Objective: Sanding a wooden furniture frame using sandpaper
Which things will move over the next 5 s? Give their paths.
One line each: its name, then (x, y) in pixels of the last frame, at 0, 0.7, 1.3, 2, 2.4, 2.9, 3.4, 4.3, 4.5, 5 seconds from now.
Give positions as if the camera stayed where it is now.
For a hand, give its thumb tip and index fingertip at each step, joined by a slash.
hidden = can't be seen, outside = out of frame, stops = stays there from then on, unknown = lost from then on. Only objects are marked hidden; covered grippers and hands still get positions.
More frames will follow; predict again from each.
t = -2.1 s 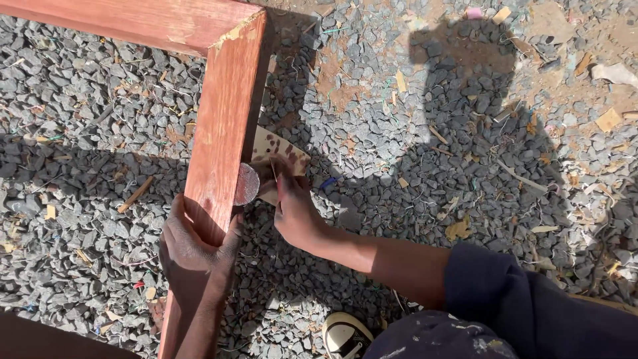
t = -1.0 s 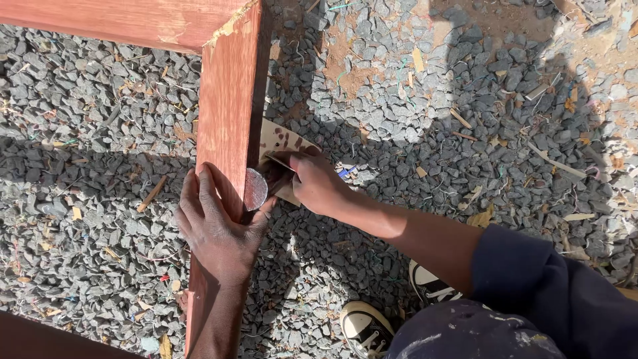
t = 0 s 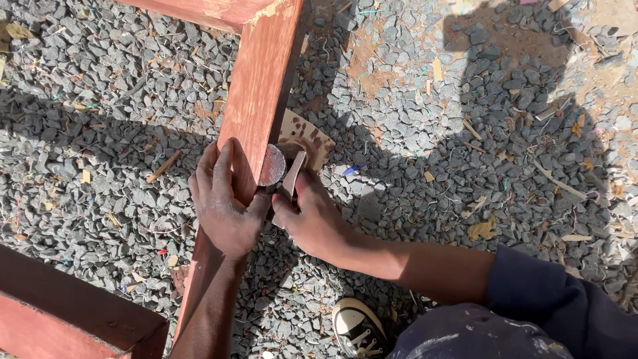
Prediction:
folded sandpaper: (293, 175) (319, 152) (294, 175) (299, 167) (335, 92) (333, 149) (359, 209) (322, 179) (320, 167) (288, 172)
left hand: (260, 197)/(230, 145) (258, 201)/(229, 155) (262, 204)/(232, 153) (265, 199)/(234, 153) (263, 200)/(233, 154) (261, 201)/(226, 152) (276, 167)/(225, 164) (279, 168)/(229, 160) (281, 172)/(227, 163) (281, 155)/(225, 92)
right hand: (277, 192)/(296, 172) (337, 156)/(325, 146) (299, 182)/(304, 176) (302, 174)/(301, 160) (347, 94)/(371, 102) (341, 157)/(349, 143) (368, 223)/(365, 201) (317, 193)/(307, 171) (317, 185)/(311, 154) (282, 196)/(293, 146)

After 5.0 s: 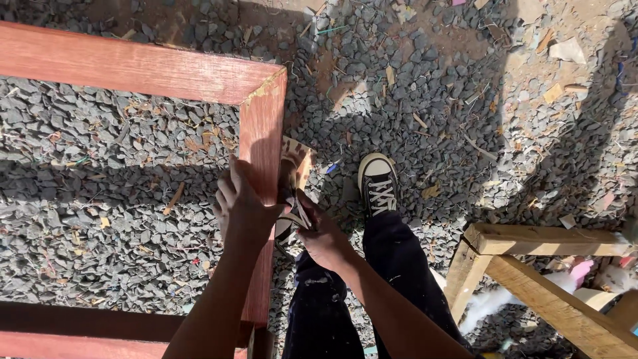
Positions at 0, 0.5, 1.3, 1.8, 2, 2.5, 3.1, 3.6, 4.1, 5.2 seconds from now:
folded sandpaper: (297, 212) (290, 189) (294, 208) (292, 207) (295, 177) (289, 171) (321, 219) (308, 224) (309, 216) (330, 296)
left hand: (290, 203)/(233, 161) (288, 161)/(274, 189) (279, 161)/(269, 183) (285, 163)/(270, 174) (280, 165)/(270, 187) (277, 166)/(267, 187) (285, 163)/(279, 184) (290, 173)/(271, 163) (281, 173)/(272, 157) (315, 149)/(291, 174)
right hand: (298, 232)/(295, 190) (292, 204)/(287, 173) (294, 234)/(294, 181) (299, 239)/(297, 182) (303, 201)/(298, 164) (295, 192)/(287, 161) (324, 231)/(327, 208) (315, 241)/(322, 226) (311, 232)/(319, 217) (326, 322)/(333, 281)

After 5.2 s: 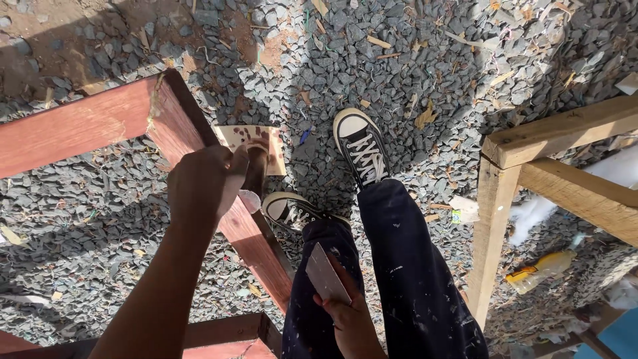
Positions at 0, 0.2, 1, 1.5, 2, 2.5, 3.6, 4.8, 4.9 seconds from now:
folded sandpaper: (326, 274) (307, 246) (259, 184) (253, 183) (268, 177) (257, 164) (248, 182) (251, 174) (250, 188)
left hand: (243, 146)/(236, 178) (219, 143)/(217, 182) (220, 142)/(221, 170) stops
right hand: (325, 301)/(327, 258) (308, 275)/(305, 226) (252, 191)/(256, 165) (229, 189)/(249, 156) (257, 158)/(260, 152) (275, 187)/(252, 157) (259, 191)/(241, 170) (275, 189)/(246, 162) (274, 204)/(240, 168)

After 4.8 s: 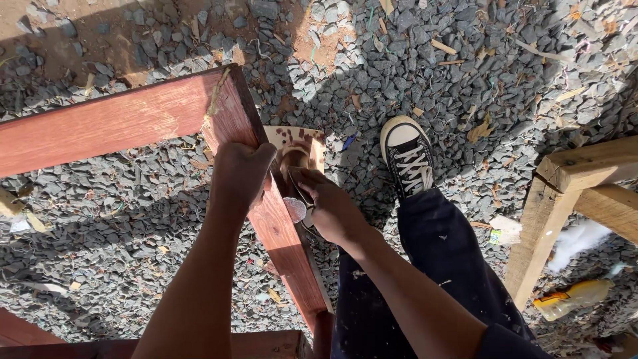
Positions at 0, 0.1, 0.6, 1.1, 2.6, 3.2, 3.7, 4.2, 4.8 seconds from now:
folded sandpaper: (296, 186) (297, 202) (309, 211) (300, 188) (277, 159) (273, 174) (262, 121) (255, 114) (271, 165)
left hand: (266, 152)/(265, 179) (267, 152)/(267, 180) (268, 152)/(267, 181) (242, 117)/(266, 178) (244, 113)/(268, 174) (243, 115)/(267, 173) (239, 111)/(267, 168) stops
right hand: (322, 205)/(291, 173) (322, 221)/(286, 180) (313, 238)/(301, 187) (298, 208)/(289, 155) (267, 155)/(273, 173) (276, 185)/(253, 134) (266, 152)/(245, 95) (264, 146)/(237, 82) (259, 136)/(236, 73)

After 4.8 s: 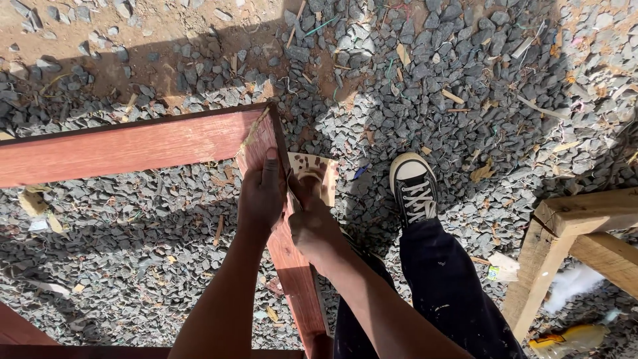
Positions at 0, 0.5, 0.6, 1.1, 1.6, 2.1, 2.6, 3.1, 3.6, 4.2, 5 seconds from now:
folded sandpaper: (293, 196) (348, 247) (368, 259) (373, 245) (386, 231) (384, 231) (384, 233) (383, 228) (379, 225) (315, 184) hidden
left hand: (270, 145)/(285, 197) (282, 157)/(279, 196) (290, 165)/(281, 202) (313, 206)/(307, 184) (307, 188)/(297, 182) (320, 181)/(303, 171) (307, 169)/(298, 171) (312, 176)/(301, 166) (317, 181)/(306, 169) (300, 232)/(261, 229) (298, 231)/(272, 223)
right hand: (285, 170)/(271, 115) (354, 276)/(356, 233) (372, 286)/(384, 254) (378, 269)/(388, 243) (388, 253)/(395, 235) (392, 258)/(397, 244) (389, 258)/(397, 246) (391, 260)/(400, 249) (389, 246)/(401, 244) (330, 188)/(316, 180) (298, 194)/(294, 188)

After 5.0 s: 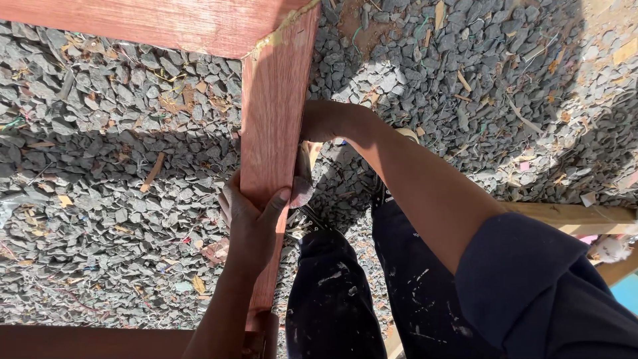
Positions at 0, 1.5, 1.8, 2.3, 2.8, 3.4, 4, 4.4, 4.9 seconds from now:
folded sandpaper: hidden (300, 127) (299, 129) (300, 143) (301, 137) (303, 139) (349, 215) (352, 192) (407, 178)
left hand: (288, 185)/(245, 171) (263, 139)/(276, 146) (259, 137)/(272, 145) (248, 133)/(263, 141) (252, 127)/(265, 138) (238, 119)/(251, 135) (218, 134)/(233, 148) (309, 165)/(225, 134) (327, 196)/(318, 166)
right hand: (281, 142)/(272, 136) (294, 126)/(287, 125) (309, 137)/(282, 134) (312, 141)/(288, 137) (318, 143)/(302, 135) (338, 154)/(320, 142) (374, 243)/(368, 226) (368, 225)/(363, 212) (420, 204)/(420, 190)

